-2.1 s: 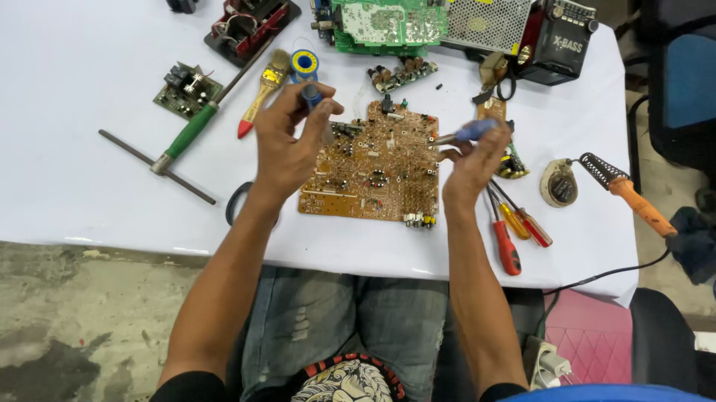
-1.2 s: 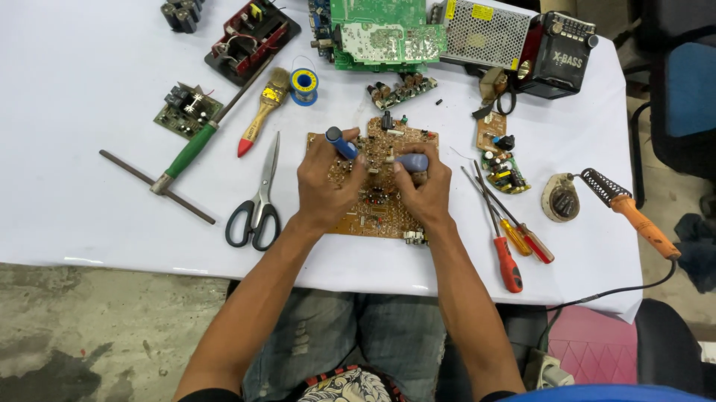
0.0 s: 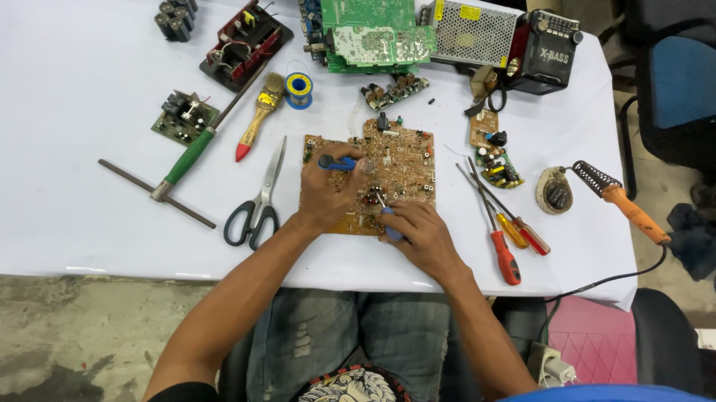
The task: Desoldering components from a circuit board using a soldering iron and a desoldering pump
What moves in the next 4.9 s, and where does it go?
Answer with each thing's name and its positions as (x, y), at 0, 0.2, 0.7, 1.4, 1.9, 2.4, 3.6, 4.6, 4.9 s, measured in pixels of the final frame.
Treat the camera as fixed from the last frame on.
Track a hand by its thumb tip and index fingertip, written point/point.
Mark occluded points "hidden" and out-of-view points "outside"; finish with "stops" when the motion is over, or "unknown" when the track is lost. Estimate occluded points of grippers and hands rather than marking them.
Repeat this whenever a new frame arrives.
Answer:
blue desoldering pump: (342, 164) (345, 164) (340, 165) (336, 167) (340, 169) (342, 173) (340, 172) (311, 164) (314, 164)
blue-handled screwdriver: (389, 218) (391, 216) (393, 210) (398, 80) (463, 83) (447, 77) (458, 58) (365, 206) (374, 210)
small narrow circuit board with coils: (394, 92) (394, 92) (394, 92) (374, 87) (433, 65) (425, 58) (439, 42) (454, 46) (454, 46)
left hand: (363, 160)/(359, 154) (367, 161)/(362, 153) (360, 159)/(357, 151) (356, 160)/(355, 155) (359, 163)/(356, 156) (362, 164)/(359, 158) (360, 164)/(358, 157) (333, 153)/(332, 146) (338, 155)/(336, 147)
right hand: (381, 235)/(380, 218) (379, 229)/(380, 211) (375, 224)/(381, 198) (401, 95)/(390, 84) (463, 90)/(452, 76) (448, 81)/(444, 64) (457, 56)/(457, 45) (360, 224)/(358, 196) (367, 222)/(371, 204)

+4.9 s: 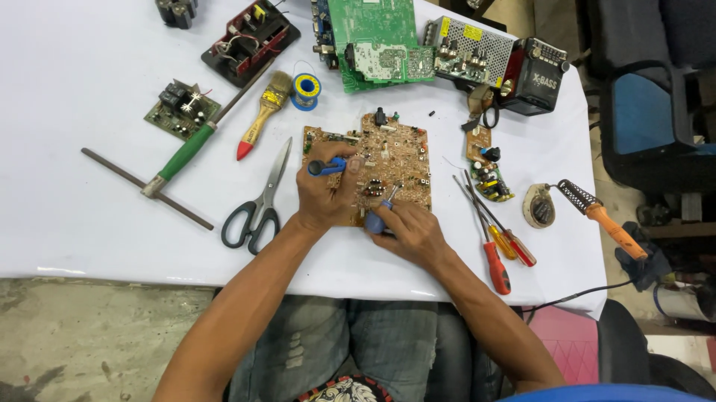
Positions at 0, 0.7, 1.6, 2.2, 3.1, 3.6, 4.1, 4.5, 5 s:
blue desoldering pump: (331, 166) (335, 165) (349, 171) (347, 165) (346, 164) stops
blue-handled screwdriver: (378, 217) (383, 203) (384, 202) (431, 321) (440, 164) (438, 154) (433, 156) (441, 160) (425, 159)
large brown circuit board: (366, 173) (373, 161) stops
left hand: (357, 159)/(353, 151) (359, 158)/(358, 152) (373, 167)/(368, 160) (370, 165)/(366, 159) (369, 162)/(365, 154) (367, 160)/(364, 155) (370, 162)/(365, 156) (366, 161)/(363, 156) (364, 156)/(357, 149)
right hand: (370, 228)/(377, 210) (373, 212)/(381, 196) (376, 210)/(382, 195) (489, 362)/(405, 310) (424, 167)/(444, 153) (422, 160)/(445, 141) (425, 170)/(435, 145) (426, 162)/(444, 147) (417, 164)/(419, 151)

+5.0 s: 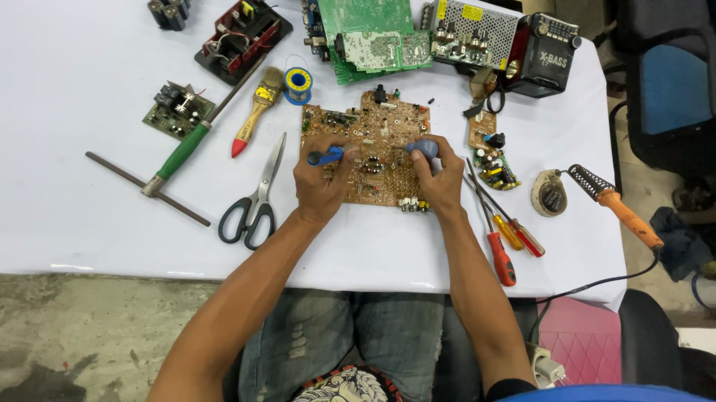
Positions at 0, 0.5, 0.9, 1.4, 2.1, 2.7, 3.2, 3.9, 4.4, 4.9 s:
blue desoldering pump: (331, 155) (334, 154) (336, 154) (332, 153) (332, 156) (332, 158) (324, 165) (321, 157) (314, 151) (312, 151)
blue-handled screwdriver: (422, 147) (413, 155) (411, 158) (410, 156) (410, 154) (424, 160) (427, 163) (418, 165) (424, 168) (429, 164)
left hand: (353, 148)/(345, 142) (359, 152)/(348, 147) (361, 153)/(351, 148) (359, 151)/(348, 148) (362, 152)/(352, 145) (357, 149)/(348, 150) (349, 149)/(341, 159) (346, 146)/(338, 155) (337, 143)/(331, 153) (335, 138)/(328, 150)
right hand: (413, 153)/(416, 140) (405, 160)/(410, 145) (401, 164)/(405, 147) (407, 161)/(405, 148) (402, 160)/(407, 143) (415, 162)/(415, 152) (419, 164)/(416, 157) (410, 164)/(408, 156) (416, 168)/(413, 162) (424, 166)/(422, 160)

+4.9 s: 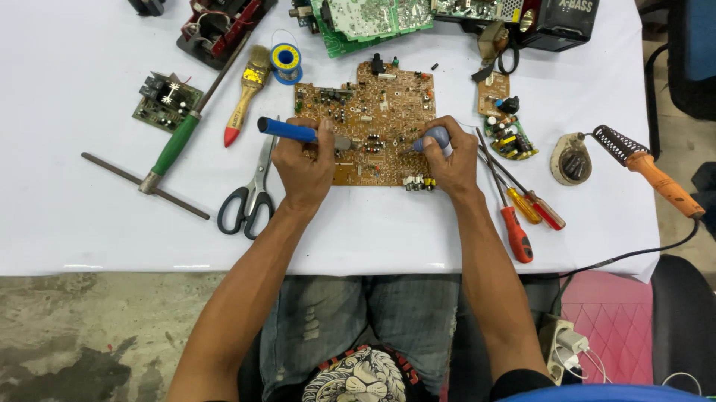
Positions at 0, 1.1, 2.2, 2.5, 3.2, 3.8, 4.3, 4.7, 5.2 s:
blue desoldering pump: (302, 134) (351, 156) (358, 163) (357, 160) (355, 160) (359, 163) (358, 160) (358, 161) (350, 160)
blue-handled screwdriver: (432, 138) (440, 140) (441, 139) (446, 140) (452, 138) (449, 136) (447, 140) (446, 138) (437, 142)
left hand: (325, 118)/(320, 132) (379, 155)/(370, 147) (387, 160)/(382, 151) (386, 159)/(381, 150) (386, 155)/(380, 148) (389, 159)/(385, 149) (388, 157)/(382, 149) (387, 156)/(381, 150) (376, 151)/(369, 149)
right hand: (427, 141)/(424, 134) (428, 142)/(429, 131) (437, 135)/(434, 133) (440, 134)/(436, 135) (451, 130)/(444, 132) (447, 130)/(442, 128) (441, 133)/(437, 132) (442, 133)/(438, 132) (429, 139)/(427, 133)

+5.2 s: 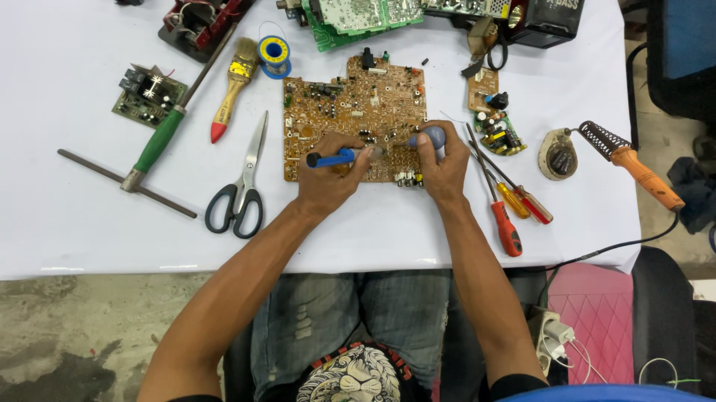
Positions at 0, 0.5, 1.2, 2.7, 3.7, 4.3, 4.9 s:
blue-handled screwdriver: (427, 138) (428, 140) (429, 135) (439, 135) (438, 137) (431, 133) (407, 113)
left hand: (367, 147)/(361, 146) (370, 149)/(361, 148) (369, 147)/(359, 145) (378, 154)/(370, 146) (380, 158)/(373, 151) (379, 152)/(371, 141) (364, 142)/(356, 131)
right hand: (420, 135)/(418, 130) (421, 135)/(417, 133) (424, 132)/(420, 128) (436, 127)/(433, 127) (430, 131)/(426, 129) (426, 130)/(426, 123) (400, 111)/(402, 101)

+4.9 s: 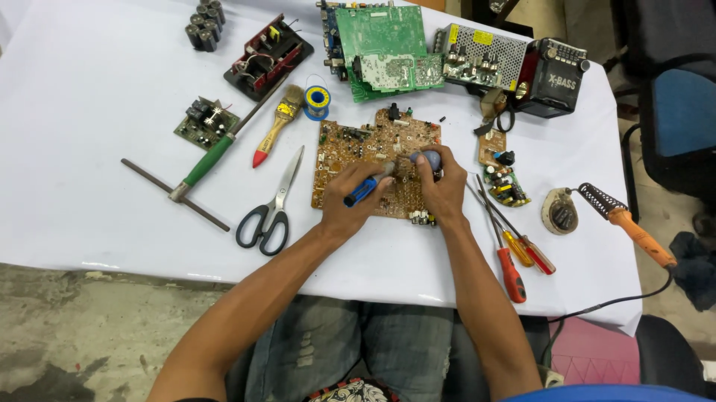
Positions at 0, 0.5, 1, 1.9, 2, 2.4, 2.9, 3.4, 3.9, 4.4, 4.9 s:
blue-handled screwdriver: (426, 160) (435, 165) (436, 169) (440, 165) (444, 163) (431, 165) (434, 163) (432, 162) (427, 166) (438, 165) (444, 161)
right hand: (421, 157)/(423, 149) (428, 163)/(429, 155) (428, 165)/(430, 158) (434, 160)/(432, 155) (439, 159)/(437, 154) (426, 163)/(429, 151) (425, 163)/(431, 149) (423, 165)/(428, 149) (417, 170)/(422, 157) (430, 164)/(431, 155) (436, 162)/(437, 150)

